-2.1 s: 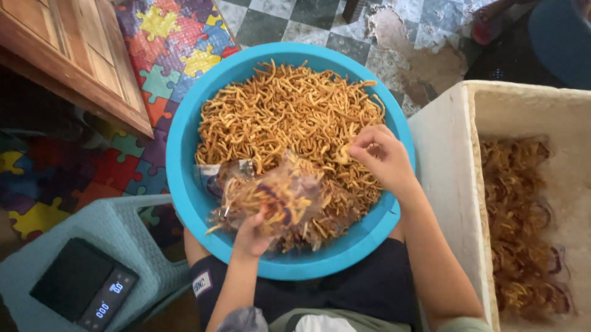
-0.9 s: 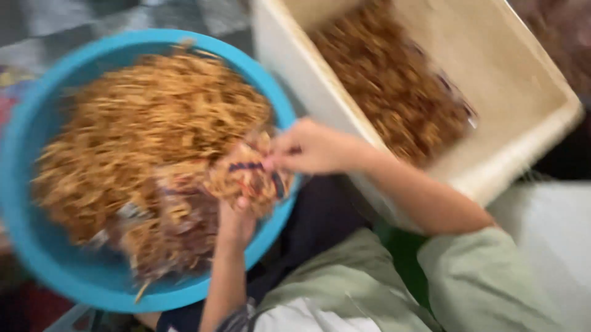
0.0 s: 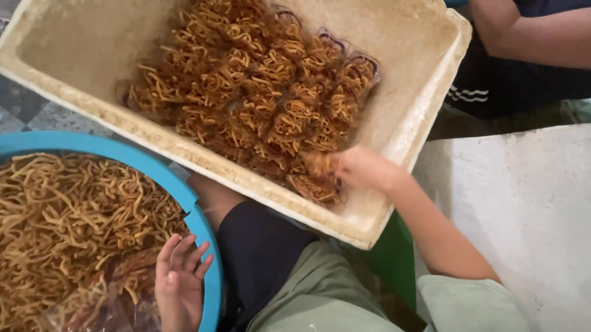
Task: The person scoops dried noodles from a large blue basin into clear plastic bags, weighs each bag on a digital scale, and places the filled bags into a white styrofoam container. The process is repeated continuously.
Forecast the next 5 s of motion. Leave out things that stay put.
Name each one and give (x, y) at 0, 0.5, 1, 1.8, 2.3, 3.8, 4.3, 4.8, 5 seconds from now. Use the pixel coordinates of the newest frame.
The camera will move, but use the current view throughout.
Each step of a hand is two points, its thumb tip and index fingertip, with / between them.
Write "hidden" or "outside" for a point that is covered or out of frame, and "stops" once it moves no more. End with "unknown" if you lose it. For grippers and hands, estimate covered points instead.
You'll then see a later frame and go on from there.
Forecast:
clear bag of dried noodles: (320, 169) (315, 173) hidden hidden hidden (315, 186) stops
clear bag of dried noodles: (140, 284) (140, 284) (140, 284) (110, 300) (183, 262) hidden hidden hidden hidden
clear bag of dried noodles: (89, 327) (89, 327) (89, 327) (89, 327) (89, 327) (89, 327) outside outside (62, 324)
left hand: (173, 273)/(176, 238) (190, 280)/(192, 247) outside outside (226, 251)/(196, 216) outside outside outside outside
right hand: (339, 172)/(343, 181) (343, 183)/(342, 187) (333, 147)/(334, 144) (133, 276)/(153, 270) (197, 279)/(217, 254) outside/(113, 323) outside outside/(40, 328) (51, 331)/(56, 306)

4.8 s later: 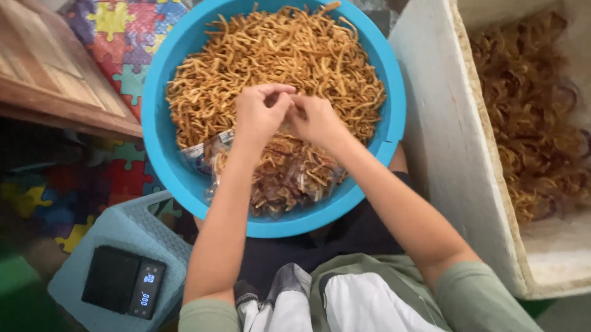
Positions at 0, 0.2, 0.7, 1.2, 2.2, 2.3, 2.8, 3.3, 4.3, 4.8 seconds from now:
clear bag of dried noodles: (284, 124) (305, 119) (318, 118) (559, 86) (531, 198) (517, 204) (504, 199) (533, 202) stops
clear bag of dried noodles: (272, 171) (272, 171) (272, 171) (283, 158) (472, 114) (466, 120) (562, 135) outside outside outside
left hand: (286, 97)/(296, 91) (309, 86)/(319, 80) (294, 99)/(291, 82) (260, 154)/(268, 142) (415, 89)/(416, 96) (417, 94)/(411, 107) (488, 126)/(492, 118) (541, 142)/(555, 136) outside (554, 151)/(562, 145)
right hand: (284, 118)/(287, 110) (296, 116)/(307, 107) (329, 101)/(325, 103) outside outside/(559, 194) (558, 210)/(542, 209) (536, 206)/(529, 202) (557, 187)/(565, 179) (578, 157)/(589, 160) (590, 191)/(590, 189)

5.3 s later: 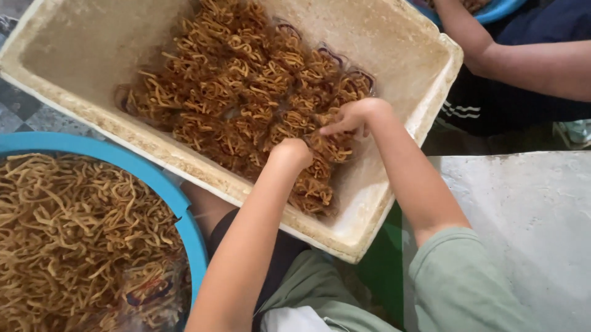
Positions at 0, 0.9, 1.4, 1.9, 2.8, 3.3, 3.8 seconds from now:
left hand: (310, 162)/(300, 163) (317, 177)/(306, 169) (337, 179)/(314, 158) (258, 194)/(266, 165) outside outside outside
right hand: (322, 134)/(341, 130) (341, 141)/(338, 136) (338, 146)/(336, 138) (320, 135)/(342, 128) (356, 131)/(355, 130) (347, 149)/(344, 132) (273, 188)/(268, 170)

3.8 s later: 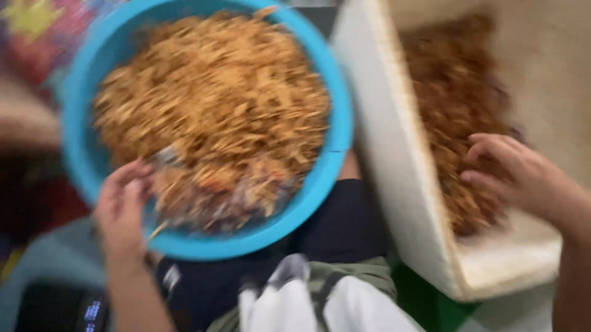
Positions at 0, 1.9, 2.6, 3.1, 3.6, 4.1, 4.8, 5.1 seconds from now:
clear bag of dried noodles: (263, 184) outside (554, 180) (542, 189) (519, 194) (495, 199) stops
clear bag of dried noodles: hidden hidden hidden hidden (231, 203) (209, 199) (219, 177) (214, 172)
clear bag of dried noodles: (180, 196) (180, 196) (180, 196) (180, 196) (180, 196) (154, 198) (169, 197) (158, 181)
left hand: (144, 182)/(144, 166) (252, 207)/(249, 170) (264, 198)/(265, 169) (242, 190)/(244, 163) (207, 186)/(204, 165) (194, 187)/(201, 172) (181, 205)/(169, 210) (180, 175)/(178, 179)
right hand: (469, 183)/(472, 168) outside (546, 192)/(533, 178) (539, 205)/(529, 183) unknown

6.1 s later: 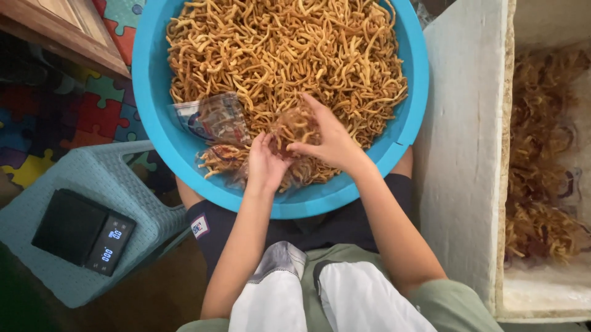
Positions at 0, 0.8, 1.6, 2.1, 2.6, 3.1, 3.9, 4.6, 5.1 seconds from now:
clear bag of dried noodles: (294, 132) (292, 136) (310, 140) (304, 138) (296, 139) (285, 143) (279, 149) (288, 137) (295, 111)
left hand: (265, 132)/(275, 134) (265, 134)/(268, 128) (306, 120)/(298, 125) (305, 119)/(304, 117) (295, 123)/(306, 118) (287, 157)/(268, 138) (276, 156)/(274, 131) (282, 132)/(285, 132) (272, 129)/(240, 98)
right hand: (288, 149)/(301, 94) (315, 147)/(306, 132) (323, 133)/(326, 132) (311, 122)/(314, 122) (282, 160)/(299, 147) (277, 140)/(295, 140) (275, 172)/(287, 132) (291, 146)/(292, 141) (314, 100)/(316, 106)

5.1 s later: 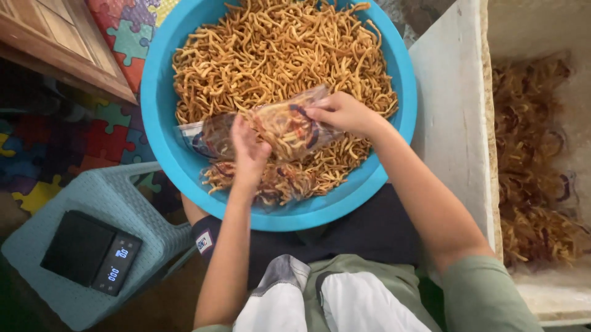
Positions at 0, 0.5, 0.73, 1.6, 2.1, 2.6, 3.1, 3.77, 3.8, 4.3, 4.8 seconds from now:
clear bag of dried noodles: (291, 125) (304, 137) (309, 153) (306, 160) (321, 154) (406, 128) outside outside outside (558, 240) outside
left hand: (270, 143)/(239, 116) (284, 145)/(303, 130) (293, 165)/(309, 143) (283, 154)/(285, 136) (305, 160)/(304, 138) (387, 141)/(383, 109) outside/(572, 100) (547, 213)/(582, 180) (547, 212)/(582, 180) (539, 213)/(579, 184) (553, 181)/(577, 176)
right hand: (308, 115)/(311, 120) (323, 125)/(331, 133) (320, 135)/(327, 109) (341, 205)/(323, 122) (335, 171)/(335, 129) (426, 166)/(435, 117) outside outside outside (559, 251)/(581, 241) outside

